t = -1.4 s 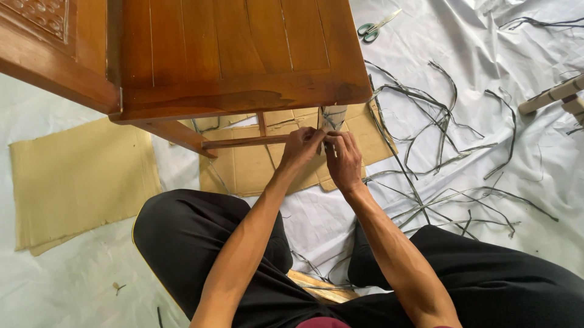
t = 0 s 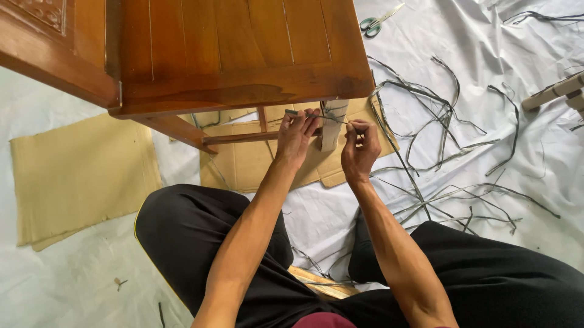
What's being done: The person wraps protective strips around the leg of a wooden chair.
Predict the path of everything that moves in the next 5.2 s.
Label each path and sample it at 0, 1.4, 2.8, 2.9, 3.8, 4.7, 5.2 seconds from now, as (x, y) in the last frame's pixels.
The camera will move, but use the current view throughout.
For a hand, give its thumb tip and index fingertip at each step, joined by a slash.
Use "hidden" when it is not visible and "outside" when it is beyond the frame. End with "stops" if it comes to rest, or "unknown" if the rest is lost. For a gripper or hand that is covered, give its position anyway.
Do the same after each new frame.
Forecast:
left hand: (301, 112)/(302, 115) (322, 123)/(318, 120) (325, 127)/(325, 124) (325, 127)/(325, 124) (324, 126)/(322, 124) stops
right hand: (350, 123)/(352, 127) (340, 124)/(338, 132) (330, 134)/(329, 136) (338, 130)/(344, 130) (331, 133)/(332, 128) stops

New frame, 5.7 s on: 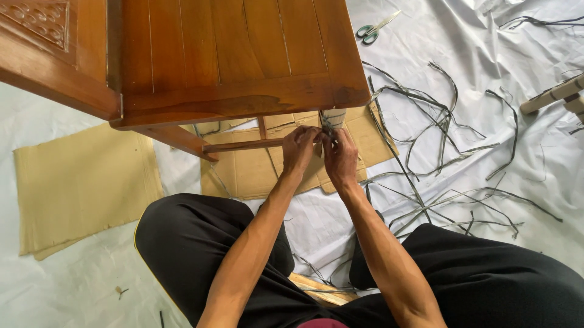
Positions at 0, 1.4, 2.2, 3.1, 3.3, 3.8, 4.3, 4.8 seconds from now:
dark plastic tie string: (327, 131) (326, 127) (327, 127) (348, 121) stops
left hand: (316, 129)/(319, 132) (313, 126)/(311, 128) (314, 128)/(313, 127) (311, 131)/(308, 129) (310, 142)/(307, 137) (308, 186)/(304, 183) (344, 182)/(349, 186) (339, 182)/(344, 188)
right hand: (325, 136)/(326, 131) (337, 127)/(335, 131) (340, 126)/(336, 131) (359, 142)/(355, 142) (355, 165)/(351, 163) (362, 221)/(364, 208) (466, 202)/(464, 197) (487, 182)/(490, 178)

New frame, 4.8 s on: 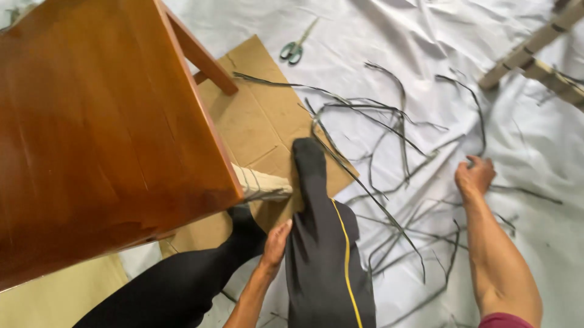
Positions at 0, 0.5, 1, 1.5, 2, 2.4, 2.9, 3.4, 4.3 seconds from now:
dark plastic tie string: (480, 114) (475, 111) (546, 214) outside outside outside (359, 259) (291, 138) (240, 172)
left hand: (287, 222)/(297, 224) (284, 224)/(291, 237) (273, 246)/(281, 258) (273, 293)/(280, 300) (271, 315)/(278, 318) outside outside (149, 240)/(142, 242) (232, 156)/(228, 152)
right hand: (464, 163)/(468, 157) (460, 162)/(473, 156) (497, 214)/(502, 202) outside/(407, 318) (406, 321)/(402, 309) (405, 280)/(425, 277) (397, 222)/(405, 231) (327, 125)/(329, 130) (267, 160)/(269, 159)

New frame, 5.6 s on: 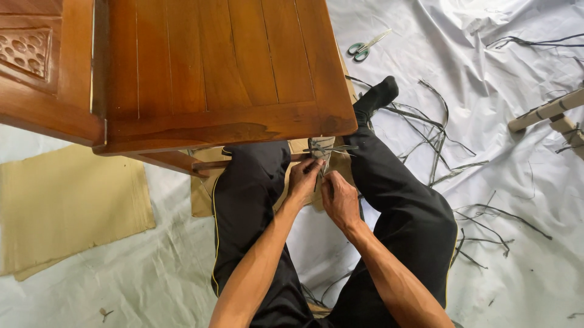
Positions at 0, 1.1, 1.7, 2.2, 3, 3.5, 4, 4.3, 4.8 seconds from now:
right hand: (325, 182)/(326, 180) (330, 167)/(325, 164) (327, 170)/(327, 172) (329, 170)/(329, 166) (331, 159)/(333, 156) (320, 168)/(316, 171) (325, 166)/(322, 164) (324, 166)/(318, 164) (326, 167)/(323, 168)

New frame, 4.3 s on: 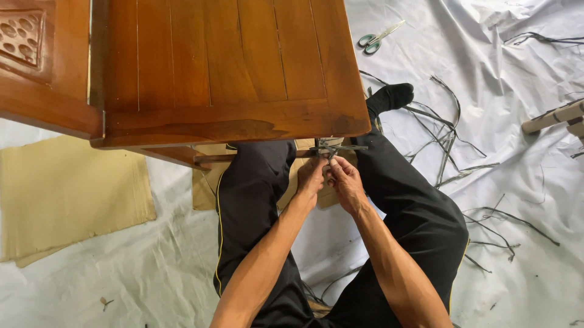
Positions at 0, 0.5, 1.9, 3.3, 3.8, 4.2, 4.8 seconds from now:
left hand: (325, 158)/(325, 164) (326, 159)/(326, 162) (325, 160)/(322, 165) (317, 151)/(317, 153) (318, 152)/(314, 155) (316, 157)/(314, 153) (318, 154)/(319, 154)
right hand: (332, 160)/(326, 158) (335, 161)/(331, 162) (328, 167)/(330, 159) (339, 162)/(336, 167) (337, 165)/(335, 172) (337, 153)/(335, 158) (332, 166)/(332, 169)

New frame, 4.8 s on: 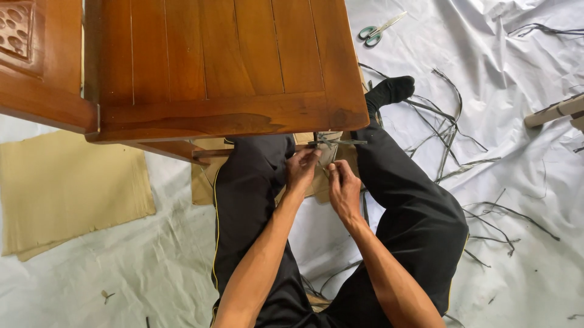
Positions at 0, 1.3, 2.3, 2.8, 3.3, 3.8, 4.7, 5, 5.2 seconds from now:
dark plastic tie string: (323, 168) (328, 157) (324, 165) (322, 167) (323, 163) (325, 152) (321, 158) stops
right hand: (332, 164)/(332, 167) (331, 159)/(330, 162) (326, 170)/(326, 169) (323, 174)/(324, 174) (327, 168)/(328, 171) (332, 146)/(331, 155) (324, 156)/(319, 156) (325, 156)/(321, 156) (328, 155)/(326, 154)

